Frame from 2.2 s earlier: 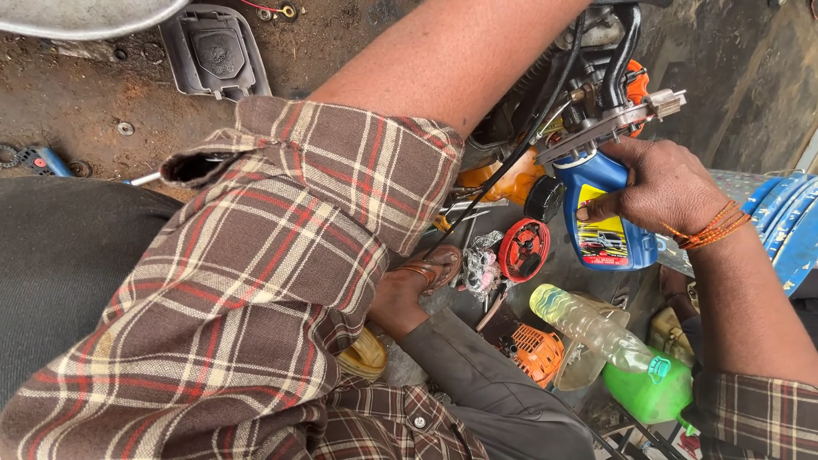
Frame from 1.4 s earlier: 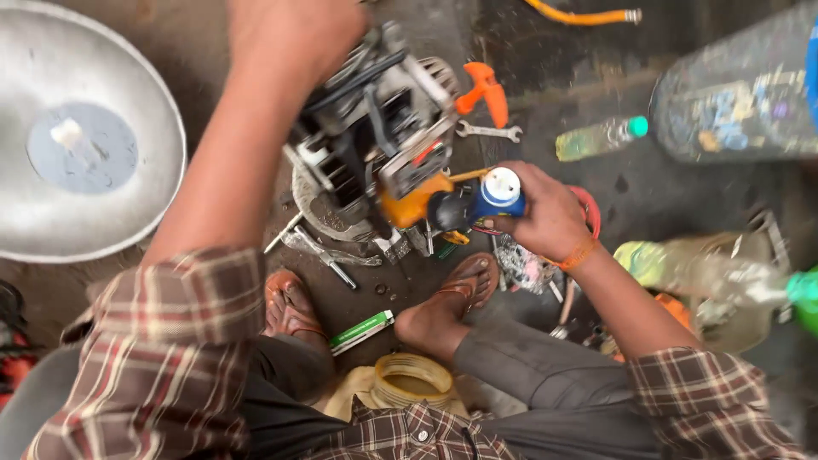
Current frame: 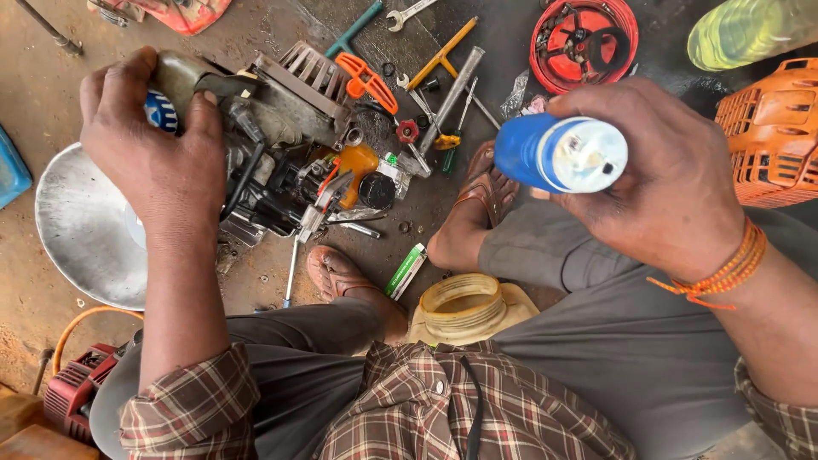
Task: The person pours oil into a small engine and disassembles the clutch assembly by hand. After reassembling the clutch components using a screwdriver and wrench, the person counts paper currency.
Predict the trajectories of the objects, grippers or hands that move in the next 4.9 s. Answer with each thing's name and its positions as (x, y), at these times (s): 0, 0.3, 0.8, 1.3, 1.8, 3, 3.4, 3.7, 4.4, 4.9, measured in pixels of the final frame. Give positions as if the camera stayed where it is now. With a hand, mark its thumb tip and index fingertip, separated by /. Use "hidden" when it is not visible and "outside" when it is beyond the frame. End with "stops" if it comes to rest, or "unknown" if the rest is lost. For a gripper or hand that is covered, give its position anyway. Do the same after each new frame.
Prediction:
blue oil bottle: (543, 153) (548, 190) (580, 224) (497, 236) (443, 252) (434, 272) (436, 316) (413, 339) (320, 429) (406, 451)
blue and white ribbed bottle cap: (157, 112) (198, 110) (151, 77) (172, 43) (152, 82) (421, 265) (430, 279) (430, 258) (440, 226) (517, 240)
small engine: (279, 147) (301, 146) (281, 139) (286, 132) (288, 147) (246, 163) stops
left hand: (191, 117)/(160, 67) (225, 108)/(193, 60) (190, 84)/(162, 44) (230, 56)/(193, 2) (220, 74)/(178, 38) (475, 248)/(425, 189) (479, 253)/(457, 198) (469, 227)/(425, 170) (470, 271)/(393, 172) (479, 310)/(469, 179)
right hand: (554, 178)/(560, 103) (541, 180)/(542, 111) (521, 202)/(521, 129) (509, 222)/(490, 162) (490, 220)/(483, 156) (464, 235)/(451, 188) (447, 245)/(439, 202) (448, 228)/(440, 189) (474, 270)/(493, 97) (560, 223)/(515, 176)

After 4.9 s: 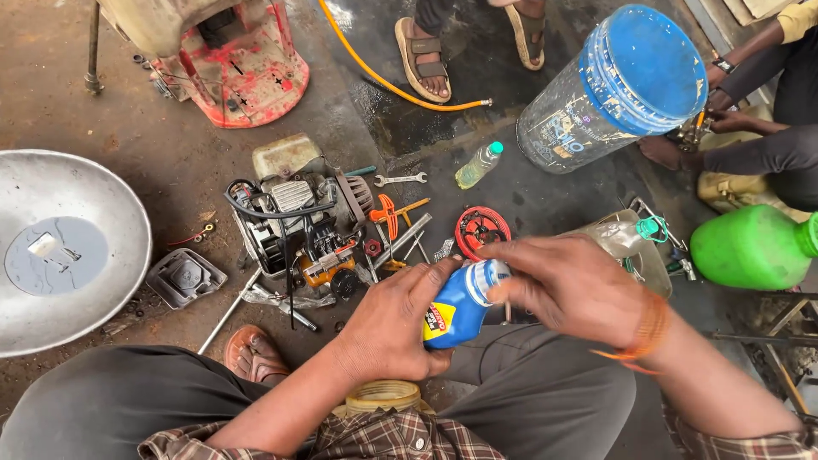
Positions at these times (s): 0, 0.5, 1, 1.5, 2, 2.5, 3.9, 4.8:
blue oil bottle: (455, 310) (451, 325) (456, 335) (511, 304) (523, 248) (570, 162) (562, 174) (562, 174)
blue and white ribbed bottle cap: (488, 280) (489, 302) (491, 314) (549, 296) (556, 229) hidden (587, 156) (587, 156)
round metal clutch assembly: hidden hidden hidden (462, 218) (462, 218) (462, 218) (523, 260) (449, 328)
left hand: (441, 354)/(454, 258) (438, 360)/(453, 272) (451, 361)/(472, 283) (508, 313)/(535, 257) (527, 282)/(533, 226) (471, 293)/(472, 267) (518, 285)/(522, 228) (439, 332)/(452, 286)
right hand: (506, 296)/(483, 261) (496, 304)/(483, 250) (490, 327)/(499, 290) (547, 282)/(557, 262) (547, 212)/(559, 206) (585, 135)/(599, 141) (539, 263)/(532, 252) outside

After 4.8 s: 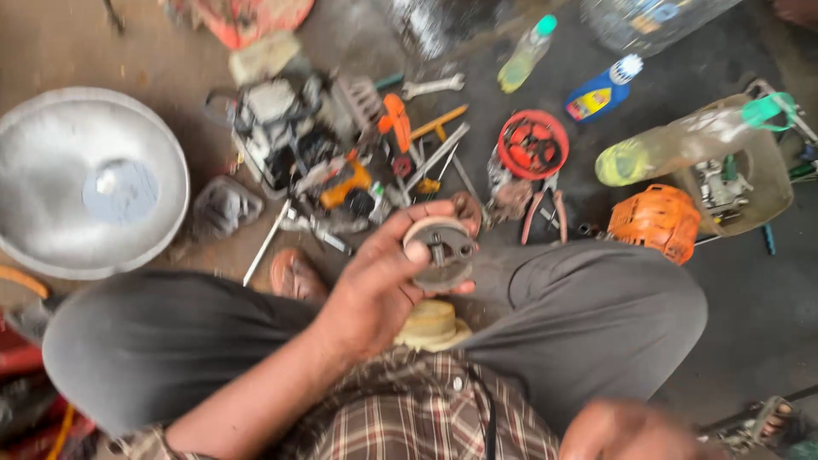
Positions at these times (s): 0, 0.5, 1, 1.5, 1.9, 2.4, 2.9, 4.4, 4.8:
small engine: (304, 128) (304, 128) (304, 128) (304, 128) (280, 98) (292, 109) (309, 119) (315, 126) (316, 132)
round metal clutch assembly: (438, 253) (407, 258) (84, 80) (176, 135) (198, 129) (202, 131) (233, 143) (240, 169) (231, 170)
left hand: (421, 254)/(446, 207) (356, 233)/(418, 211) outside/(32, 27) (165, 84)/(169, 97) (200, 96)/(213, 107) (222, 120)/(228, 120) (256, 135)/(242, 128) (273, 163)/(257, 164) (272, 171)/(254, 167)
right hand: outside/(651, 452) (579, 413)/(603, 307) (358, 244)/(398, 169) (460, 178)/(460, 178) (575, 158)/(574, 151) (544, 135)/(551, 123) (413, 174)/(419, 168) (393, 156)/(389, 139) (395, 148)/(402, 141)

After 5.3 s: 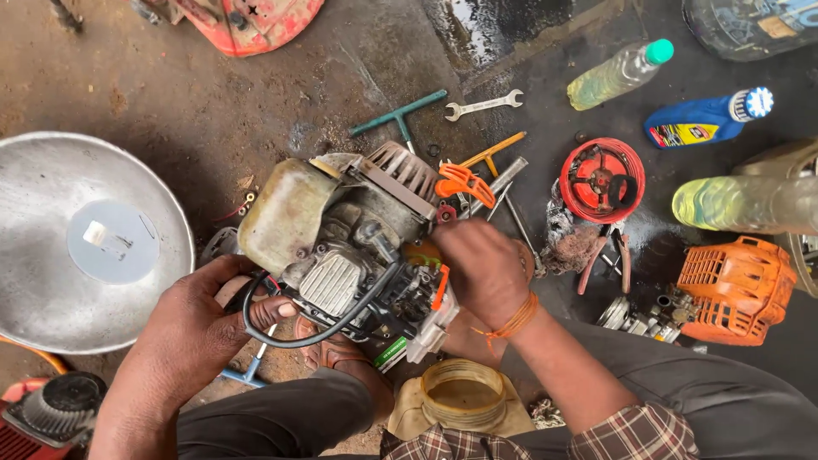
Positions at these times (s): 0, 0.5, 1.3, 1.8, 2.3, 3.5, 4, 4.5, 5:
small engine: (348, 249) (351, 258) (347, 259) (344, 258) (343, 255) (346, 253) (352, 238) (356, 231) (335, 228)
round metal clutch assembly: (238, 291) (239, 302) (236, 305) (231, 306) (230, 305) (230, 298) (236, 287) (251, 282) (253, 279)
left hand: (294, 300)/(265, 274) (294, 309)/(261, 278) (289, 313)/(260, 284) (292, 312)/(258, 285) (287, 314)/(257, 286) (290, 305)/(259, 273) (296, 296)/(259, 265) (301, 295)/(271, 258) (245, 244)/(253, 214)
right hand: (448, 260)/(433, 237) (447, 236)/(441, 248) (435, 251)/(445, 232) (439, 243)/(438, 250) (435, 246)/(444, 230) (429, 245)/(447, 224) (435, 225)/(442, 230) (448, 219)/(450, 229) (364, 321)/(433, 246)

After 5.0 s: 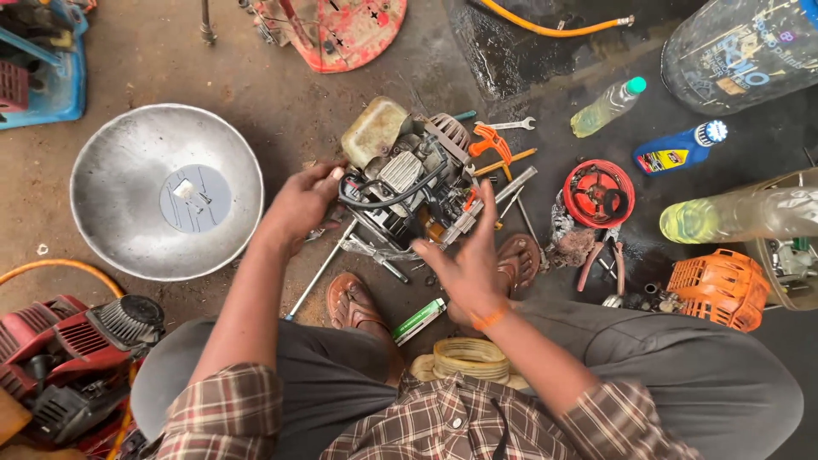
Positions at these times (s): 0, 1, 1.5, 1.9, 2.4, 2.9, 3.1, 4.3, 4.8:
small engine: (406, 176) (423, 140) (393, 190) (394, 206) (391, 190) (378, 176) (380, 179) (380, 163) (380, 163)
round metal clutch assembly: (346, 198) (352, 190) (362, 256) (409, 293) hidden hidden hidden (511, 197) (558, 193)
left hand: (341, 176)/(345, 162) (388, 203)/(368, 168) (381, 236)/(385, 238) (432, 282)/(429, 274) (362, 194)/(312, 151) (343, 173)/(307, 165) (340, 171)/(302, 172) (517, 198)/(521, 204) unknown
right hand: (422, 242)/(483, 186) (483, 131)/(500, 96) (372, 87)/(380, 92) (326, 176)/(339, 143) (327, 174)/(333, 129) (447, 187)/(450, 165) (444, 183)/(446, 164) (553, 258)/(552, 255) (595, 164)/(602, 155)

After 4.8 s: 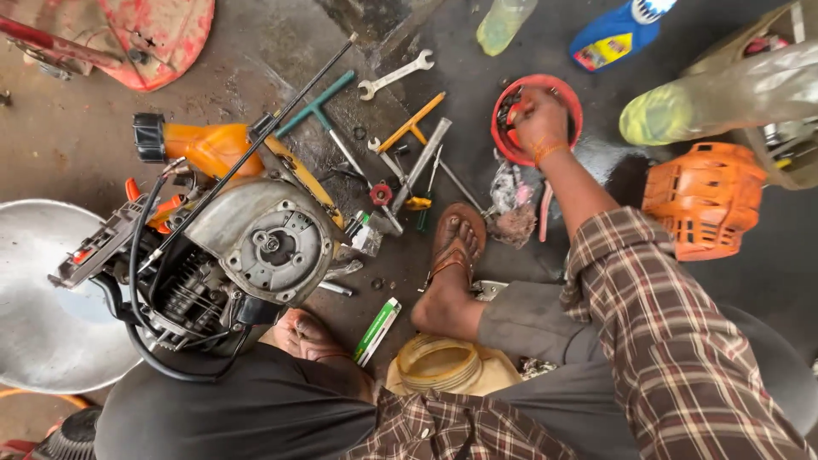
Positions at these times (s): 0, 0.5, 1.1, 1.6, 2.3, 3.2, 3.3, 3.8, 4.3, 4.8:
round metal clutch assembly: (397, 332) (456, 343) (416, 304) (441, 309) (435, 284) (468, 282) (463, 276) (449, 269) (445, 287) (435, 284)
small metal bolt: hidden hidden hidden (487, 290) (468, 299) hidden hidden hidden hidden hidden
small metal washer: hidden hidden hidden hidden hidden hidden hidden hidden (470, 246) (451, 260)
right hand: (519, 111)/(523, 97) (530, 82)/(533, 78) (515, 309)/(517, 271) (504, 302)/(496, 281) (495, 299)/(486, 286) (530, 82)/(538, 74) (521, 89)/(534, 76) (537, 77)/(547, 80) (470, 268)/(473, 232) (462, 277)/(461, 245)

